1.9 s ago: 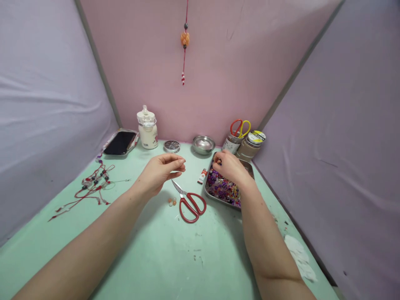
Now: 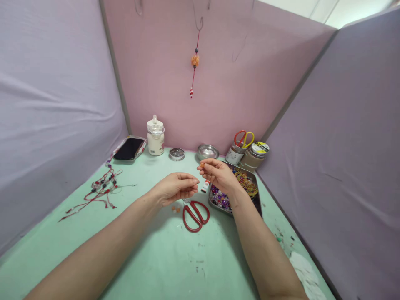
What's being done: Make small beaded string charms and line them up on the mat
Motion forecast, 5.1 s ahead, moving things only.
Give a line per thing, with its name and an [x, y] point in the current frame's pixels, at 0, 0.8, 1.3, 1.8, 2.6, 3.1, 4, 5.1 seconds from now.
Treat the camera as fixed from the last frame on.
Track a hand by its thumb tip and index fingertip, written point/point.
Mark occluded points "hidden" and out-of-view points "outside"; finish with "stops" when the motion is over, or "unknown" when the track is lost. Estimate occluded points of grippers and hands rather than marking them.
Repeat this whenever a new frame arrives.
left hand: [200, 182]/[198, 182] [200, 181]/[198, 182] [200, 182]/[198, 181] [202, 182]/[199, 183] [199, 175]/[197, 176] [199, 175]/[197, 176] [198, 173]/[196, 175] [195, 172]/[194, 172]
right hand: [204, 165]/[202, 163] [204, 167]/[202, 164] [203, 168]/[201, 164] [201, 176]/[199, 173] [224, 182]/[222, 183] [223, 199]/[223, 196] [225, 190]/[220, 189] [206, 166]/[205, 163]

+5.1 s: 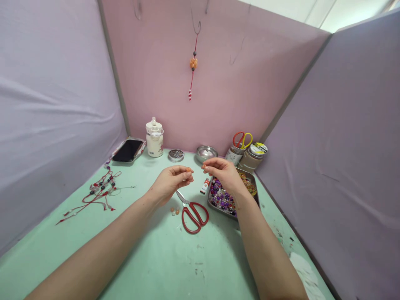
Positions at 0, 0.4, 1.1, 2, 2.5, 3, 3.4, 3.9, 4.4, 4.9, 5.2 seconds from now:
small orange bead: [204, 167] [204, 166] [204, 167] [192, 171] [192, 173] [193, 175] [193, 176] [192, 178] [191, 180] [193, 177] hidden
left hand: [194, 173]/[193, 173] [194, 173]/[193, 174] [195, 173]/[193, 174] [194, 172]/[193, 173] [196, 174]/[194, 176] [196, 177]/[194, 178] [195, 179]/[196, 180] [197, 182]/[197, 184] [196, 186]/[195, 188] [195, 182]/[197, 181] [191, 182]/[198, 171]
right hand: [205, 167]/[204, 164] [205, 168]/[204, 164] [204, 168]/[204, 164] [194, 171]/[191, 168] [195, 170]/[192, 172] [196, 170]/[193, 173] [195, 172]/[192, 173] [194, 175]/[192, 177] [193, 177]/[191, 180] [195, 170]/[194, 175] [194, 174]/[192, 178]

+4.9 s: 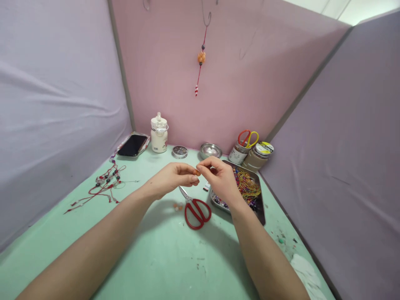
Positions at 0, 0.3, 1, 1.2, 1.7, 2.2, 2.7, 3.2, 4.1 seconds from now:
clear string with orange beads: [179, 207] [182, 208] [187, 220] [182, 233] [182, 214] [185, 213] [187, 211] [185, 211] [182, 213]
left hand: [200, 178]/[202, 177] [197, 177]/[203, 167] [205, 189]/[208, 187] [203, 188]/[206, 186] [203, 176]/[200, 176] [203, 168]/[200, 171] stops
right hand: [200, 166]/[198, 171] [200, 169]/[198, 174] [208, 168]/[208, 172] [202, 169]/[201, 173] [200, 168]/[199, 171] [209, 160]/[207, 163] [231, 162]/[230, 162] [219, 179]/[217, 179] [203, 163]/[201, 163]

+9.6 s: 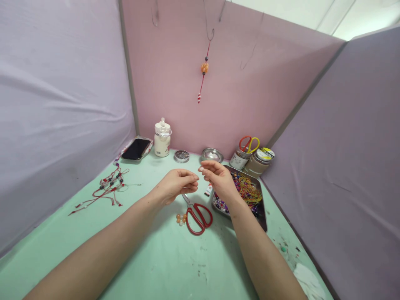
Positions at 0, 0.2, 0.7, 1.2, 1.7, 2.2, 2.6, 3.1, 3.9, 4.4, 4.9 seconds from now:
left hand: [201, 176]/[198, 180] [202, 176]/[198, 180] [201, 174]/[199, 176] [200, 171]/[197, 173] [195, 167]/[195, 167] [199, 171]/[198, 173] [199, 171]/[199, 170] [196, 172]/[197, 170] [197, 172]/[198, 171] [199, 176]/[200, 176] [201, 177]/[201, 180]
right hand: [203, 169]/[202, 164] [201, 171]/[201, 167] [202, 170]/[199, 167] [202, 168]/[202, 168] [204, 169]/[202, 169] [202, 168]/[200, 168] [201, 170]/[198, 170] [206, 168]/[203, 171] [202, 170]/[202, 173] [199, 175]/[199, 176] [199, 178]/[196, 176]

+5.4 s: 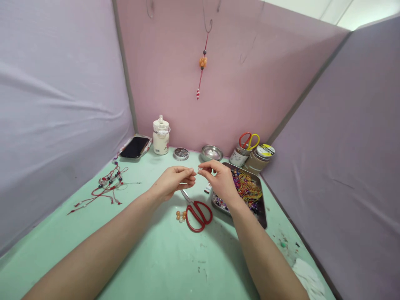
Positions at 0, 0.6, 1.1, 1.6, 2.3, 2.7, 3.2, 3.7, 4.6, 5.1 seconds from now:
clear string with orange beads: [181, 216] [181, 216] [181, 215] [181, 216] [183, 190] [180, 211] stops
pale translucent bead: [196, 172] [195, 171] [194, 171] [193, 170] [186, 171] [196, 173] [202, 173] [192, 181] stops
left hand: [196, 167]/[195, 174] [197, 167]/[196, 172] [192, 170]/[193, 171] [191, 168]/[192, 170] [184, 152]/[184, 157] [199, 166]/[198, 160] [202, 171]/[203, 172] [198, 170]/[199, 174] [197, 167]/[199, 170] [198, 167]/[198, 170]
right hand: [200, 170]/[199, 168] [198, 172]/[196, 171] [193, 174]/[193, 170] [199, 169]/[197, 169] [209, 165]/[206, 168] [203, 169]/[200, 171] [205, 168]/[204, 173] [205, 167]/[200, 165] [195, 171]/[196, 176] [195, 172]/[197, 178]

